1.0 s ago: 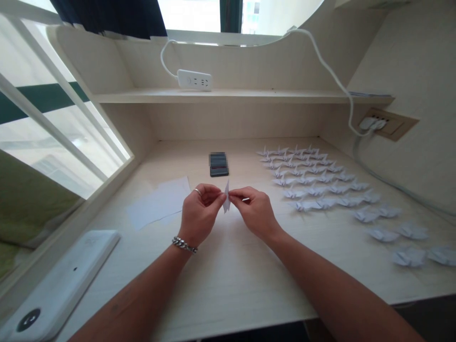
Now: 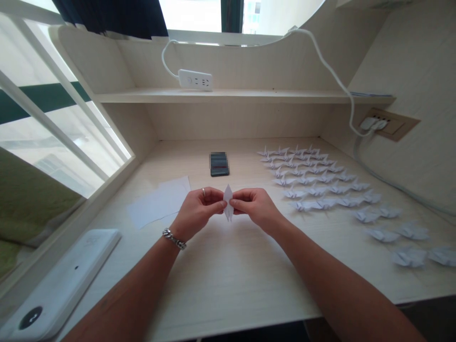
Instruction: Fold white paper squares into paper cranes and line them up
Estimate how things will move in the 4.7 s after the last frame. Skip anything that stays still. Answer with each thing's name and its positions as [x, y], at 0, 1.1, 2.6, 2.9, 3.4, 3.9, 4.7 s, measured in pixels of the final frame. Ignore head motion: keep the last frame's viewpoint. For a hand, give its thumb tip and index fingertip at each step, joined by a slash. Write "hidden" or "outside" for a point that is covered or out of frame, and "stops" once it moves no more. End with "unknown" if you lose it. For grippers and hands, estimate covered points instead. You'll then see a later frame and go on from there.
left hand: [231, 204]/[228, 199] [232, 204]/[229, 200] [230, 204]/[230, 202] [230, 205]/[229, 203] [226, 200]/[224, 199] [226, 200]/[224, 200] [228, 199]/[221, 192]
right hand: [225, 204]/[226, 200] [230, 200]/[229, 199] [231, 204]/[232, 202] [232, 204]/[232, 202] [228, 203]/[231, 196] [229, 202]/[231, 197] [231, 198]/[235, 190]

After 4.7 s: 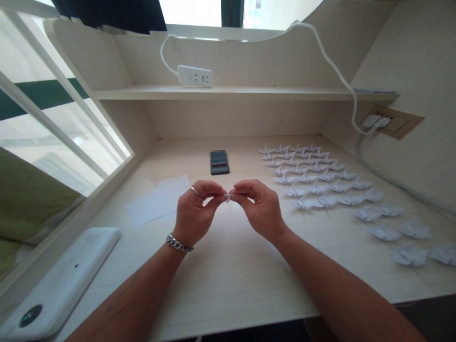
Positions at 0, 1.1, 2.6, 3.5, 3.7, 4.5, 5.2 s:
left hand: [227, 197]/[220, 191] [224, 195]/[222, 189] [230, 196]/[226, 192] [230, 195]/[224, 192] [227, 192]/[224, 189] [233, 199]/[231, 193] [229, 196]/[230, 194]
right hand: [231, 196]/[235, 188] [226, 200]/[229, 199] [230, 194]/[226, 190] [232, 193]/[227, 190] [230, 194]/[229, 190] [229, 192]/[233, 190] [228, 195]/[235, 192]

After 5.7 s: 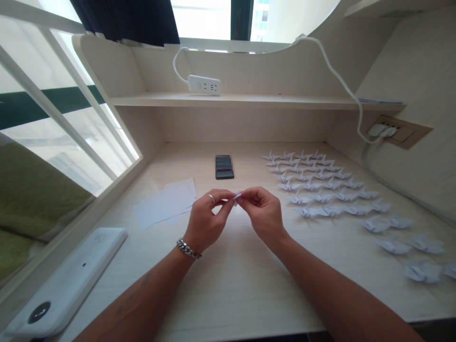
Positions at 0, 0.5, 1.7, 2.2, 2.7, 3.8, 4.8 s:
left hand: [237, 200]/[238, 197] [233, 198]/[234, 199] [238, 208]/[232, 203] [236, 203]/[226, 194] [234, 199]/[231, 204] stops
right hand: [235, 199]/[241, 196] [237, 201]/[236, 200] [235, 202]/[243, 194] [229, 205]/[232, 199] [227, 208]/[230, 215] [229, 203]/[234, 201] [234, 206]/[234, 197]

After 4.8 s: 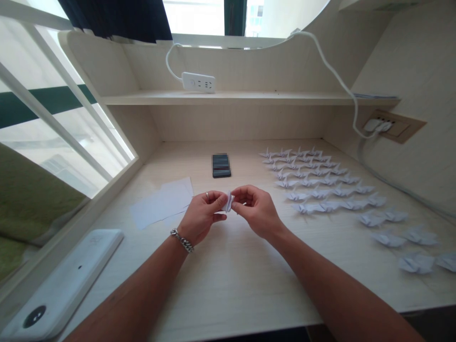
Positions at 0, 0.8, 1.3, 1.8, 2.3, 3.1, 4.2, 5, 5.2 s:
left hand: [233, 196]/[228, 202] [237, 208]/[233, 210] [236, 206]/[229, 210] [236, 204]/[230, 210] [234, 198]/[231, 201] [232, 194]/[228, 200] [236, 201]/[227, 198] [234, 199]/[227, 201] [237, 201]/[231, 203]
right hand: [231, 205]/[231, 196] [236, 205]/[232, 208] [237, 205]/[234, 211] [236, 204]/[233, 209] [235, 200]/[228, 203] [234, 201]/[231, 204] [234, 199]/[232, 205] [231, 198]/[234, 203] [233, 200]/[234, 201]

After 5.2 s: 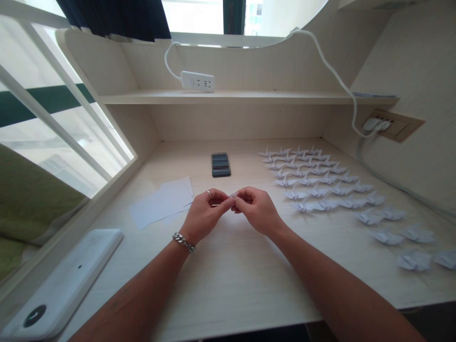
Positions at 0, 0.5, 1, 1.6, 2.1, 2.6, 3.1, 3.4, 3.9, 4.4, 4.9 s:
left hand: [236, 200]/[230, 202] [231, 196]/[230, 204] [228, 200]/[228, 198] [228, 197]/[227, 204] [230, 199]/[227, 208] [231, 203]/[226, 217] [229, 196]/[226, 207] [227, 195]/[223, 207] [233, 199]/[226, 212] [228, 193]/[223, 206] [225, 192]/[220, 204]
right hand: [232, 199]/[233, 201] [232, 199]/[232, 202] [232, 201]/[230, 204] [233, 198]/[234, 200] [231, 205]/[234, 212] [231, 205]/[233, 212] [237, 192]/[238, 202] [238, 192]/[238, 201] [232, 199]/[238, 209] [237, 192]/[238, 203] [240, 188]/[240, 200]

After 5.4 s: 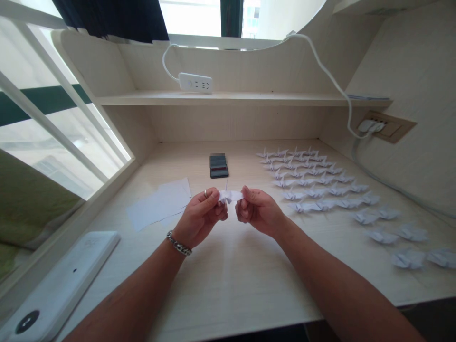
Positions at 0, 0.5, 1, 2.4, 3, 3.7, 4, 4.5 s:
white origami paper crane: [229, 197] [229, 197] [232, 197] [237, 192] [227, 191] [239, 184] [275, 196] [334, 218]
left hand: [223, 193]/[217, 206] [226, 193]/[218, 206] [229, 194]/[222, 209] [216, 183]/[214, 205] [223, 190]/[219, 202] [232, 202]/[230, 210] [242, 216]/[236, 223] [243, 215]/[238, 219]
right hand: [243, 186]/[244, 206] [246, 181]/[251, 206] [237, 188]/[241, 203] [241, 185]/[246, 199] [242, 184]/[247, 195] [244, 185]/[244, 190] [279, 202]/[276, 205] [341, 221]/[334, 221]

